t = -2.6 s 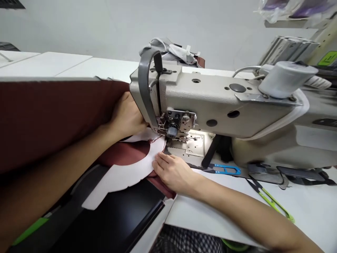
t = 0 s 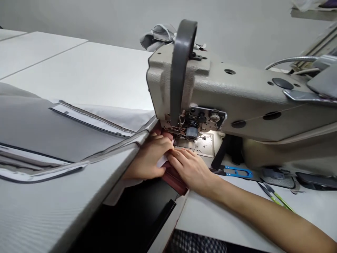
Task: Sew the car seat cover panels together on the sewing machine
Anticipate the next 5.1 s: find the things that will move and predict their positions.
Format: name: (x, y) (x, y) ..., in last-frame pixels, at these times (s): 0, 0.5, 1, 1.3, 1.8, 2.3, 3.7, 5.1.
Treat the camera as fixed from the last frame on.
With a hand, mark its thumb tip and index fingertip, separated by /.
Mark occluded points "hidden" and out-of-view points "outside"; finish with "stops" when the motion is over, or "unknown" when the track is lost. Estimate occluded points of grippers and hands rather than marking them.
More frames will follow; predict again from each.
maroon and grey car seat cover: (74, 162) (80, 158) (77, 155) (77, 156) (81, 140) (86, 136) (78, 120) (80, 117)
curved white fabric strip: (129, 183) (171, 142) (171, 142) (172, 141) hidden hidden (172, 139) (171, 141)
left hand: (166, 165)/(170, 156) (160, 143)/(169, 145) (166, 146)/(170, 150) (167, 146)/(172, 149) (163, 145)/(166, 147) unknown
right hand: (171, 167)/(168, 159) (177, 170)/(171, 165) (179, 170)/(171, 164) (181, 166)/(172, 161) (179, 161)/(172, 153) (179, 156)/(173, 150) (167, 167)/(166, 160) (172, 164)/(168, 160)

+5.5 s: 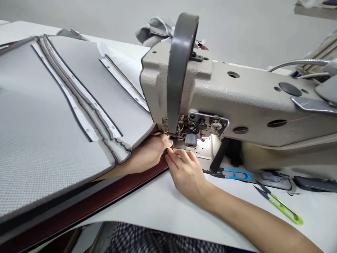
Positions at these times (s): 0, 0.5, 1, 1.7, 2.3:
maroon and grey car seat cover: (66, 119) (68, 124) (83, 102) (96, 94) (101, 90)
right hand: (173, 164)/(167, 154) (168, 163)/(166, 155) (165, 169)/(159, 158) (155, 173)/(158, 154) (151, 176)/(152, 160)

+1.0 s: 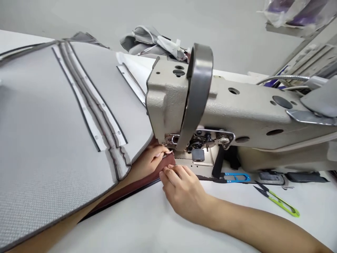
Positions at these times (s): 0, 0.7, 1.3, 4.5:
maroon and grey car seat cover: (71, 123) (85, 113) (91, 108) outside
left hand: (162, 153)/(169, 158) (163, 157)/(172, 157) (161, 158)/(165, 163) (55, 164)/(108, 154)
right hand: (168, 185)/(161, 173) (158, 190)/(158, 169) (154, 195)/(153, 177) (156, 182)/(144, 181)

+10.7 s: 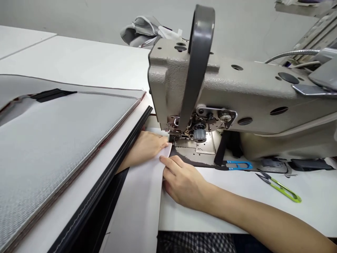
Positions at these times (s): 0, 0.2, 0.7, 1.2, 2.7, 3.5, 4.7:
maroon and grey car seat cover: (58, 148) (65, 142) (68, 141) (58, 148) (42, 169) (89, 142) (27, 180)
white panel with black plastic edge: (138, 200) (141, 197) (140, 196) (148, 198) (134, 241) (149, 210) (143, 197)
black elastic strap: (221, 150) (221, 150) (221, 150) (221, 150) (221, 150) (220, 155) (190, 201)
left hand: (167, 143)/(160, 147) (168, 143)/(162, 146) (165, 140)/(165, 142) (169, 131)/(170, 133) (155, 178)/(171, 162) (172, 163)/(174, 149) (196, 193)/(198, 197)
right hand: (166, 179)/(166, 175) (164, 176)/(164, 173) (165, 177)/(160, 169) (174, 167)/(165, 161) outside/(127, 251) (225, 156)/(211, 153) (198, 191)/(204, 198)

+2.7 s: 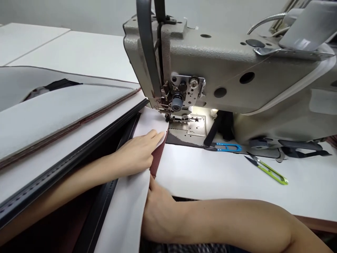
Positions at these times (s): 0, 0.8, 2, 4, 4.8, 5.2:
maroon and grey car seat cover: (55, 130) (90, 115) (39, 120) (37, 120) (23, 174) (71, 131)
white panel with black plastic edge: (126, 197) (139, 175) (127, 154) (137, 179) (146, 150) (146, 139)
black elastic strap: (212, 132) (209, 138) (169, 165) hidden (156, 112) (156, 112)
left hand: (146, 152)/(163, 141) (162, 141)/(166, 130) (170, 155)/(174, 161) (165, 116)/(163, 113) (145, 173)/(162, 158) (145, 163)/(164, 154)
right hand: (127, 208)/(120, 203) (213, 137)/(200, 135) (173, 154)/(178, 160) (166, 145)/(163, 142) (143, 204)/(138, 189) (145, 193)/(141, 178)

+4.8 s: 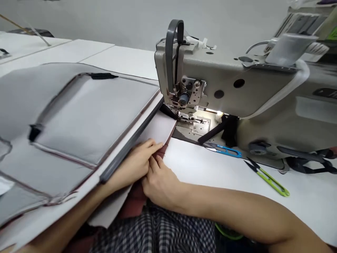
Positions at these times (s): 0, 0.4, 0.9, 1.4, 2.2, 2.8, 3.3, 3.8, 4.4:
maroon and grey car seat cover: (74, 130) (107, 109) (116, 103) (116, 100) (114, 103) (117, 97) (122, 95) (130, 91) (133, 91)
white panel with black plastic edge: (153, 137) (155, 128) (157, 120) (159, 113) (160, 117) (143, 141) (163, 119) (166, 116) (159, 116)
black elastic strap: (212, 134) (212, 134) (212, 134) (212, 134) (212, 134) (212, 134) (212, 134) (212, 134) (203, 136)
left hand: (149, 153)/(164, 146) (150, 146)/(167, 143) (157, 134)/(167, 136) (156, 127)/(167, 127) (156, 135)/(170, 135) (162, 126)/(170, 127) (155, 139)/(166, 133) (161, 127)/(171, 126) (172, 141)/(178, 136)
right hand: (143, 180)/(141, 169) (146, 171)/(145, 160) (154, 152)/(153, 147) (162, 131)/(161, 133) (142, 174)/(142, 162) (154, 155)/(152, 149) (154, 159)/(150, 151) (159, 146)/(153, 138) (211, 136)/(204, 136)

